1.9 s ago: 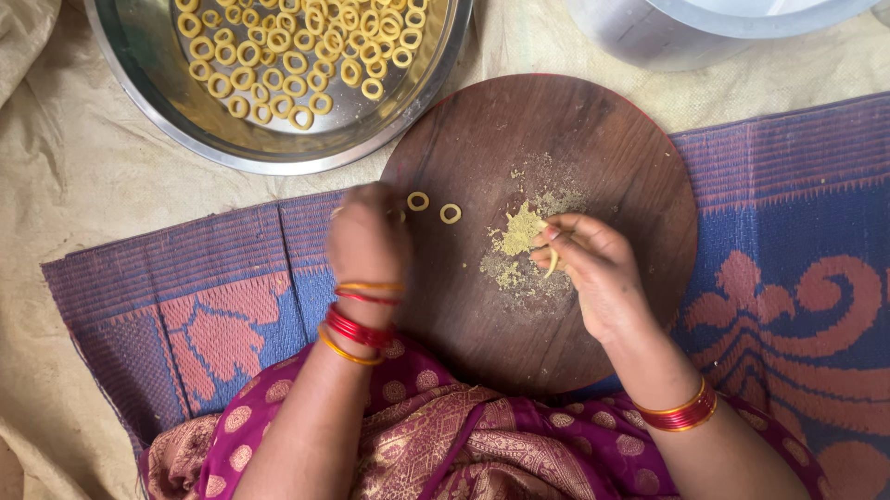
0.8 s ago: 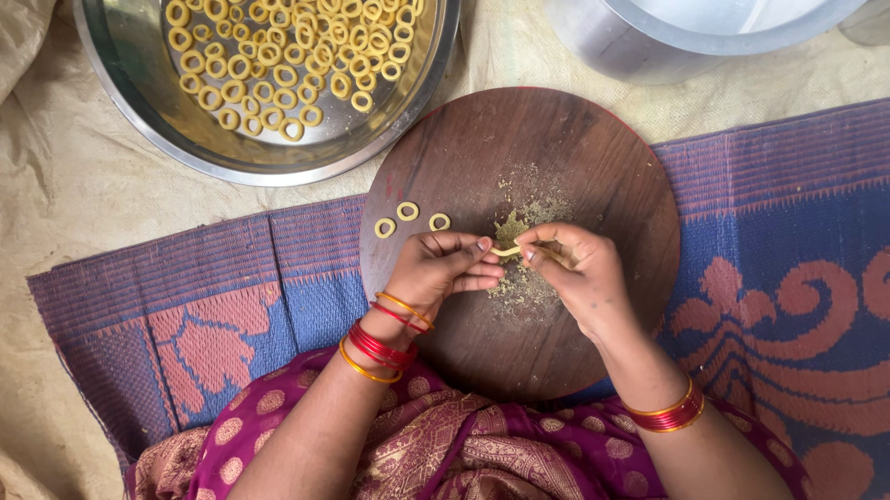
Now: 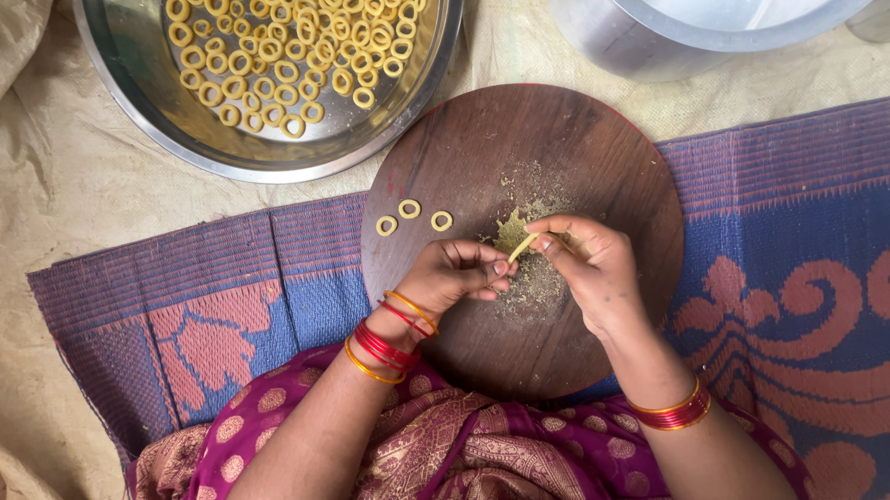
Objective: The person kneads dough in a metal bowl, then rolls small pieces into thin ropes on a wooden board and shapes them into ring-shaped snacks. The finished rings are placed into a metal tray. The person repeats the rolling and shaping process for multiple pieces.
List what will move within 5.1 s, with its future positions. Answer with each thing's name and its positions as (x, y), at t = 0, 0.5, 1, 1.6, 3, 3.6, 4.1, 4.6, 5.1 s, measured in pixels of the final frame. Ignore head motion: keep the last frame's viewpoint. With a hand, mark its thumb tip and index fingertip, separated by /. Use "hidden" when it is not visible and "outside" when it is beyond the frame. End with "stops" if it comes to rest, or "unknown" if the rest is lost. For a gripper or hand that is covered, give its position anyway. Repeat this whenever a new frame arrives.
yellow dough ring: (521, 247) (504, 241) (506, 240) (510, 244) (385, 192) (387, 205) stops
left hand: (499, 268)/(508, 264) (492, 253)/(501, 242) (500, 254)/(502, 238) (496, 254)/(504, 241) (386, 200)/(376, 190) (369, 208)/(377, 194) (363, 190)/(366, 183) (388, 201)/(374, 195) (385, 194)/(378, 184)
right hand: (538, 243)/(530, 225) (526, 251)/(541, 208) (522, 258)/(550, 200) (527, 257)/(554, 203) (554, 236)/(580, 191) (553, 232)/(571, 192) (549, 238)/(562, 200) (540, 247)/(541, 216) (534, 242)/(540, 213)

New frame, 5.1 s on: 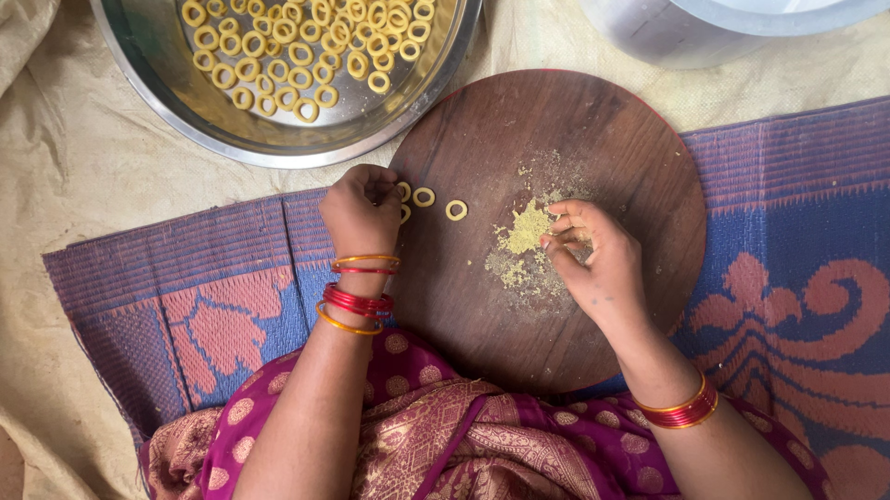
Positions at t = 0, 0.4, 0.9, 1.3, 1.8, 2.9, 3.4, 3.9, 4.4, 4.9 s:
yellow dough ring: (402, 192) (267, 164) (383, 71) hidden hidden hidden hidden hidden hidden hidden
left hand: (396, 186)/(390, 175) (258, 165)/(242, 158) (366, 66)/(373, 55) (371, 56)/(379, 51) (397, 187)/(402, 185) (356, 77)/(367, 69) (367, 104)/(370, 95) (367, 200)/(372, 205) (344, 91)/(333, 77) (350, 98)/(355, 87)
right hand: (545, 238)/(552, 209) (551, 236)/(552, 201) (544, 233)/(553, 196) (539, 230)/(547, 190) (546, 221)/(553, 182) (547, 214)/(559, 178) (556, 209)/(565, 174) (558, 208)/(568, 174) (555, 211)/(565, 178) (559, 205)/(572, 171)

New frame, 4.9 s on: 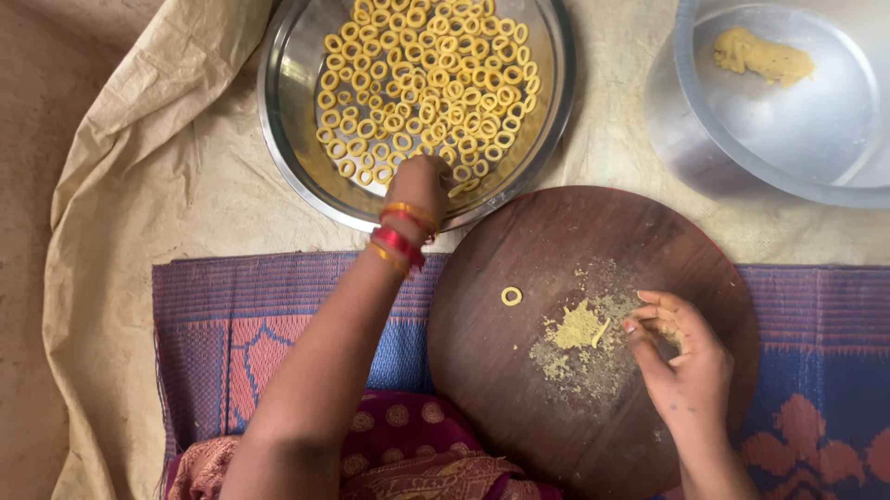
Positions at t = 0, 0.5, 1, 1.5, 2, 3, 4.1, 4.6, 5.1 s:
large aluminium bowl: (790, 89) (790, 89) (790, 89) (790, 89) (790, 89) (878, 207) outside outside outside
yellow dough lump: (762, 56) (762, 56) (762, 56) (762, 56) (762, 56) (762, 56) (544, 480) (615, 334) (524, 462)
short dough strand: (601, 332) (601, 332) (601, 332) (601, 332) (636, 328) hidden hidden hidden outside
left hand: (448, 194)/(454, 185) (495, 293)/(505, 288) (442, 179)/(440, 172) (492, 227)/(484, 218) (611, 331)/(606, 324) (660, 270)/(666, 271) outside outside outside
right hand: (631, 324)/(648, 294) (639, 323)/(655, 293) (642, 320)/(657, 291) (657, 311)/(664, 285) (647, 343)/(631, 305) outside outside (533, 473)/(557, 463) outside

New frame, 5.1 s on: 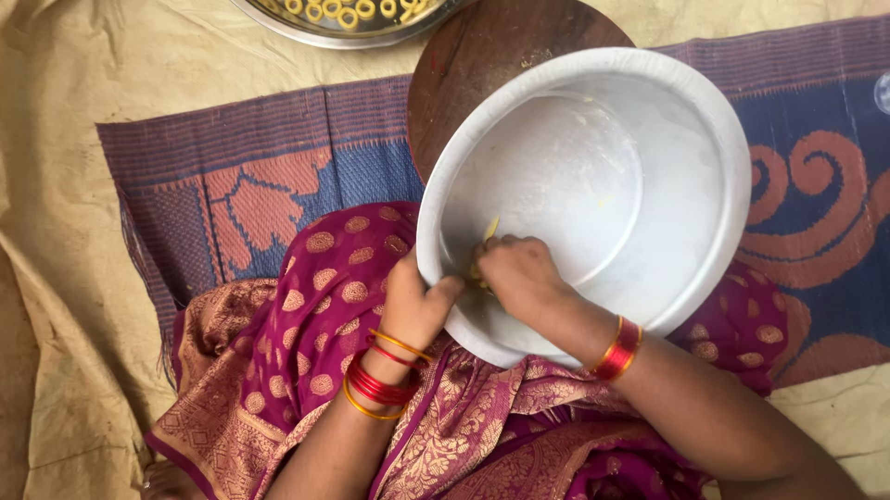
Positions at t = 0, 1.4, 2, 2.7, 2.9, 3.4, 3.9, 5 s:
large aluminium bowl: (581, 208) (568, 190) (564, 190) stops
yellow dough lump: (480, 271) (574, 223) (551, 216) (573, 225) (575, 208) (576, 201) (574, 198) (588, 192)
left hand: (453, 282)/(455, 255) (449, 265)/(452, 233) (448, 265)/(445, 228) (450, 260)/(451, 226) stops
right hand: (491, 267)/(483, 260) (573, 243)/(543, 225) (531, 267)/(528, 264) (530, 220)/(526, 203) (547, 198)/(560, 167) (563, 205)/(557, 176) (545, 226)/(551, 166) (543, 181)/(559, 178)

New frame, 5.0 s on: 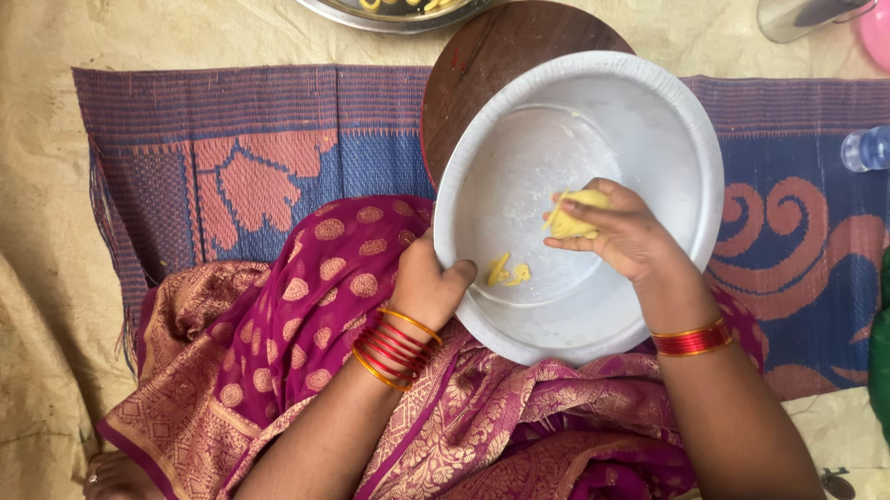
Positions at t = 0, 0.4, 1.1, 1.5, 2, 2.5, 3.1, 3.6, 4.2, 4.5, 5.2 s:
large aluminium bowl: (577, 208) (602, 217) (620, 227) (617, 232) (610, 231) (612, 213) (614, 207) (608, 208) (601, 208) (605, 205) (601, 195)
yellow dough lump: (576, 214) (602, 237) (622, 246) (620, 265) (625, 269) (646, 241) (645, 265) (632, 257) (658, 264) (623, 242) (694, 223)
left hand: (464, 266)/(467, 237) (470, 275)/(474, 251) (484, 287)/(487, 276) (484, 289)/(484, 282) (480, 288)/(480, 283) (480, 277)/(480, 262) (483, 274)/(486, 250) (481, 275)/(483, 250) (478, 277)/(478, 252) (479, 276)/(480, 254) (478, 272)/(479, 262)
right hand: (563, 203)/(575, 201) (597, 241)/(595, 214) (649, 209)/(612, 214) (664, 210)/(615, 226) (653, 202)/(620, 236) (665, 192)/(622, 204) (663, 220)/(627, 231) (687, 218)/(636, 237) (703, 198)/(666, 251) (652, 202)/(613, 213) (739, 232)/(644, 213)

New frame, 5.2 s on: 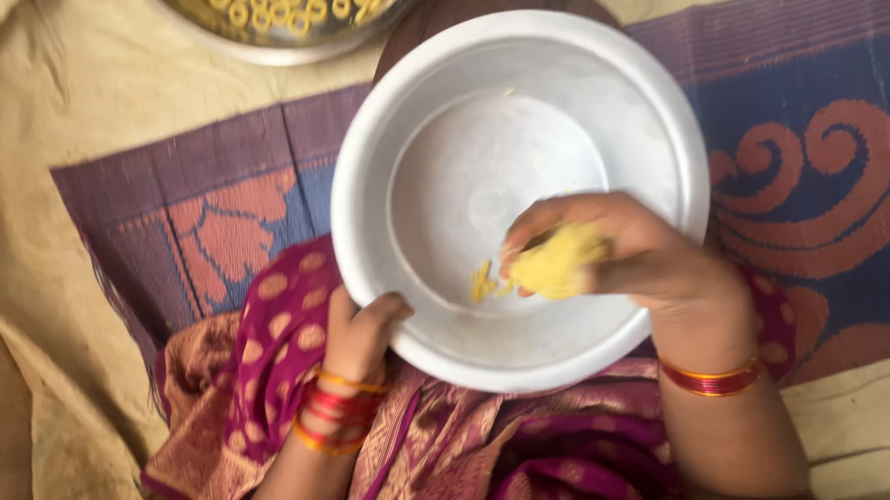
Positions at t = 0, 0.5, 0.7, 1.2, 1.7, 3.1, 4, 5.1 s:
large aluminium bowl: (519, 201) outside outside outside outside hidden hidden hidden
yellow dough lump: (559, 261) (883, 95) (821, 84) (785, 80) (771, 83) (633, 206) (739, 259) (550, 123)
left hand: (403, 305)/(410, 290) (489, 85)/(485, 61) outside outside (621, 28)/(614, 39) (370, 350)/(304, 353) outside (543, 183)/(511, 165)
right hand: (594, 278)/(516, 247) outside outside/(865, 61) (884, 41)/(824, 47) (861, 38)/(803, 50) (675, 149)/(644, 165) (846, 188)/(779, 229) (661, 97)/(570, 77)

